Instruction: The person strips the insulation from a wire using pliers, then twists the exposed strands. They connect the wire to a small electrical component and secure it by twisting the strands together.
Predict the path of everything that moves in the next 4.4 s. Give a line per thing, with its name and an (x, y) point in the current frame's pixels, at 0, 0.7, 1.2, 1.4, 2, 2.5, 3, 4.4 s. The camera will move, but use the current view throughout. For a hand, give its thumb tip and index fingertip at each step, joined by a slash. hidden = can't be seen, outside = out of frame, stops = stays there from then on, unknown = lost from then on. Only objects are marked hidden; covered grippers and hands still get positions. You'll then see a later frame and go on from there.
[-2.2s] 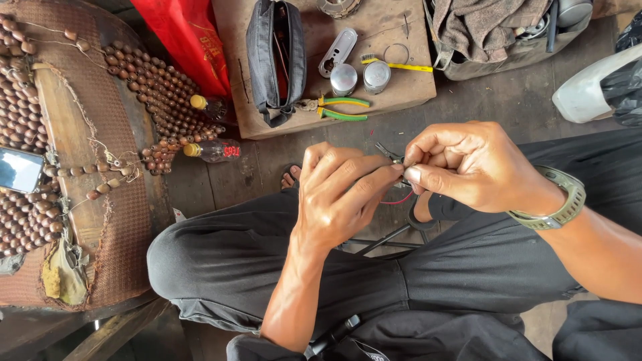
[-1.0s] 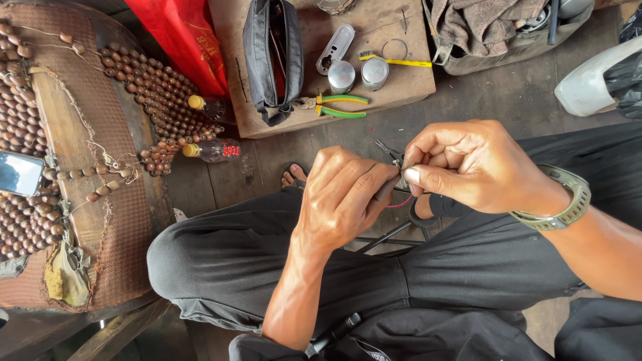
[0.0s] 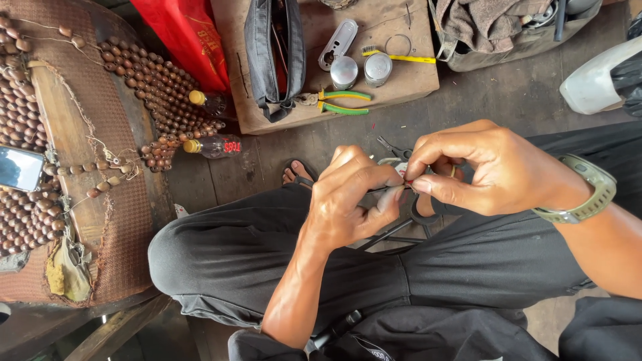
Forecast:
small metal electrical component with red, yellow and black wires: (401, 172) (406, 163) (405, 152) (403, 155) (406, 153) (404, 165) (408, 164) (419, 170)
black wire with ring terminal: (381, 189) hidden hidden hidden (368, 179) hidden hidden hidden
left hand: (399, 184)/(397, 181) (396, 178)/(398, 179) (389, 167)/(394, 169) (386, 164)/(393, 170) (392, 173)/(389, 171) (397, 178)/(398, 175) (400, 176)/(401, 175) (399, 171)/(402, 173)
right hand: (422, 183)/(413, 182) (418, 191)/(417, 171) (408, 175)/(412, 166) (411, 170)/(410, 167) (402, 174)/(411, 170) (415, 184)/(414, 178) (411, 173)/(418, 173) (421, 175)/(431, 176)

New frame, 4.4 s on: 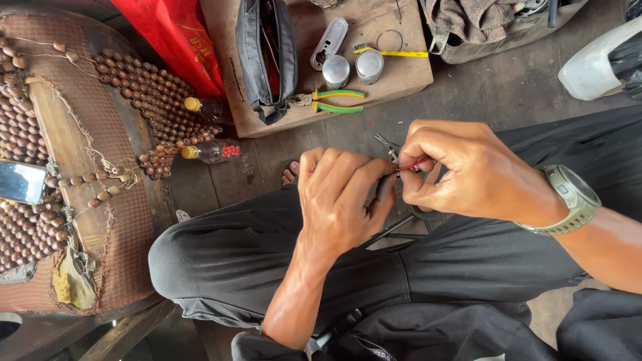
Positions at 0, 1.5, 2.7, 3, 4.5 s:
small metal electrical component with red, yellow and black wires: (407, 165) (409, 163) (398, 164) (398, 160) (392, 154)
black wire with ring terminal: hidden hidden (380, 191) (377, 190) (353, 170)
left hand: (386, 168)/(388, 170) (390, 162)/(393, 166) (371, 163)/(379, 162) (400, 181)/(386, 168) (383, 169)/(382, 162)
right hand: (410, 171)/(418, 172) (412, 180)/(411, 173) (404, 175)/(404, 173) (403, 173)/(405, 171) (401, 165)/(400, 155)

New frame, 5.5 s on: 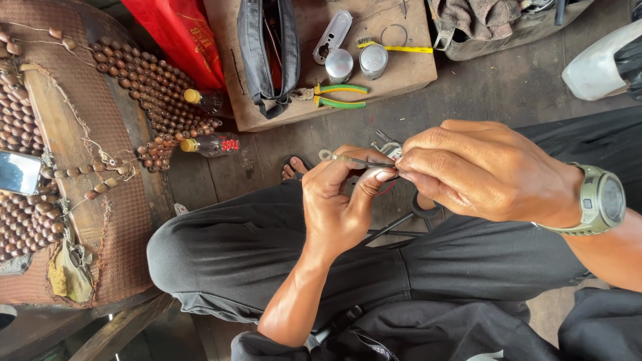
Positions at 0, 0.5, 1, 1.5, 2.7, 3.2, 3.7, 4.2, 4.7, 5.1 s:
small metal electrical component with red, yellow and black wires: (394, 154) (391, 154) (401, 167) (396, 161) (395, 161) (399, 167) (391, 162) (393, 163) (401, 160) (422, 174)
black wire with ring terminal: (357, 160) (381, 188) (362, 176) (360, 168) (357, 172) (356, 171) (351, 168) (353, 177) (344, 166) (350, 168)
left hand: (385, 167)/(389, 172) (385, 167)/(396, 167) (384, 175)/(394, 169) (382, 166)/(389, 166) (382, 168)/(387, 163) (382, 167)/(384, 163) (380, 164)/(377, 172) (377, 167)/(384, 165) (376, 165)/(372, 158) (380, 167)/(382, 163)
right hand: (410, 177)/(410, 161) (405, 168)/(418, 170) (419, 174)/(404, 155) (411, 160)/(421, 168) (402, 169)/(405, 161) (409, 158)/(403, 156) (402, 177)/(403, 158) (406, 157)/(405, 160) (391, 168)/(396, 148) (402, 168)/(399, 156)

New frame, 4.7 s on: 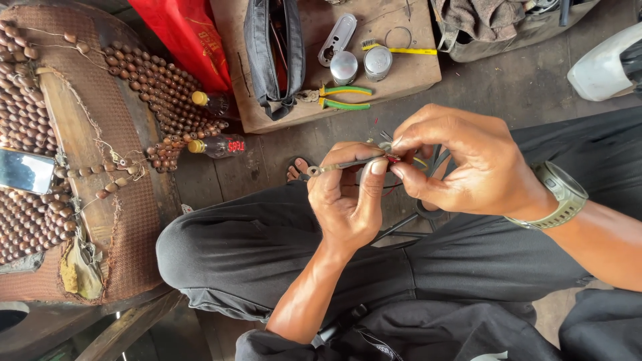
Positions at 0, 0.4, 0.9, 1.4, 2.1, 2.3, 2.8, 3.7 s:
small metal electrical component with red, yellow and black wires: (403, 158) (424, 171) (423, 171) (426, 174) (427, 177) (429, 182) (422, 207) (444, 184)
black wire with ring terminal: (347, 164) (354, 166) (355, 170) (358, 169) (362, 184) (367, 195) (380, 210) (371, 184)
left hand: (379, 163)/(375, 156) (383, 165)/(385, 161) (382, 167)/(384, 163) (387, 170)/(389, 166) (386, 174)/(391, 171) (390, 183)/(396, 177) (393, 177)/(402, 182) (409, 175)/(404, 176)
right hand: (394, 166)/(399, 146) (404, 166)/(402, 154) (400, 166)/(410, 156) (406, 169)/(413, 162) (401, 175)/(414, 171) (406, 184)/(418, 179) (413, 183)/(411, 182) (420, 182)/(427, 170)

